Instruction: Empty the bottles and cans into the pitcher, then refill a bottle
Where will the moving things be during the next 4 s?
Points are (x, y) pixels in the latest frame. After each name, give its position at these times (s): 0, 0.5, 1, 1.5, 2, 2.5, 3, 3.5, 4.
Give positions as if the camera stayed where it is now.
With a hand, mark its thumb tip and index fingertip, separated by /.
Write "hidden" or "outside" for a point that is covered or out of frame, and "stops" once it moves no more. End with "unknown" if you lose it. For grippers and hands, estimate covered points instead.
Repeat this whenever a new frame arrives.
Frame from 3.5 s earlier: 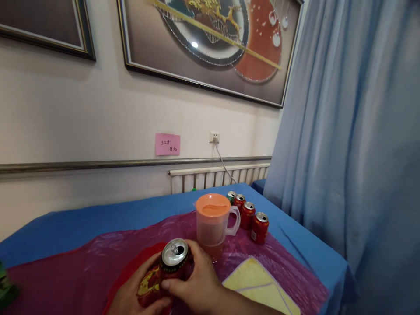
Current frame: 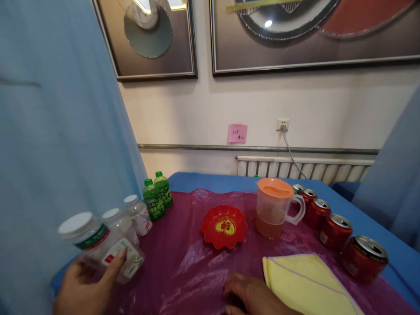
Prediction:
small clear bottle with white label: (110, 252) (210, 191) (217, 202) (220, 202) (222, 205) (222, 205) (222, 205) (222, 205) (219, 202)
white bottle cap: (76, 225) (225, 183) (242, 209) (244, 213) stops
left hand: (123, 248)/(105, 254) (212, 197)/(207, 183) (214, 208)/(220, 195) (217, 208)/(224, 197) (219, 211)/(225, 198) (218, 211)/(224, 198) (219, 211)/(224, 198) (218, 210)/(224, 198) (216, 208)/(216, 193)
right hand: outside/(223, 303) (243, 218)/(237, 216) (241, 219)/(248, 205) (241, 217)/(243, 212) (243, 218)/(243, 213) (243, 219)/(243, 212) (242, 222)/(249, 202) (245, 221)/(244, 208) (245, 221)/(247, 209)

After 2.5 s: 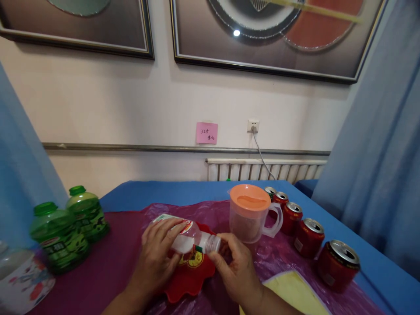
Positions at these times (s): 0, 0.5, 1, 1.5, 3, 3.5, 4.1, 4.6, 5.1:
small clear bottle with white label: (183, 235) (183, 235) (183, 235) (178, 232) (184, 240) (183, 243) (183, 246) stops
white bottle cap: (215, 245) (215, 243) (214, 246) (216, 249) (224, 309) stops
clear pitcher with orange lid: (248, 216) (248, 216) (248, 216) (248, 216) (246, 221) (243, 211) (239, 197) stops
left hand: (177, 246)/(186, 225) (178, 245)/(185, 224) (177, 244)/(186, 224) (174, 241)/(174, 219) (185, 245)/(178, 226) (184, 250)/(179, 230) (184, 254)/(180, 230) stops
right hand: (212, 255)/(212, 243) (210, 261)/(220, 227) (215, 258)/(213, 239) (215, 259)/(218, 240) (259, 194)/(267, 208) unknown

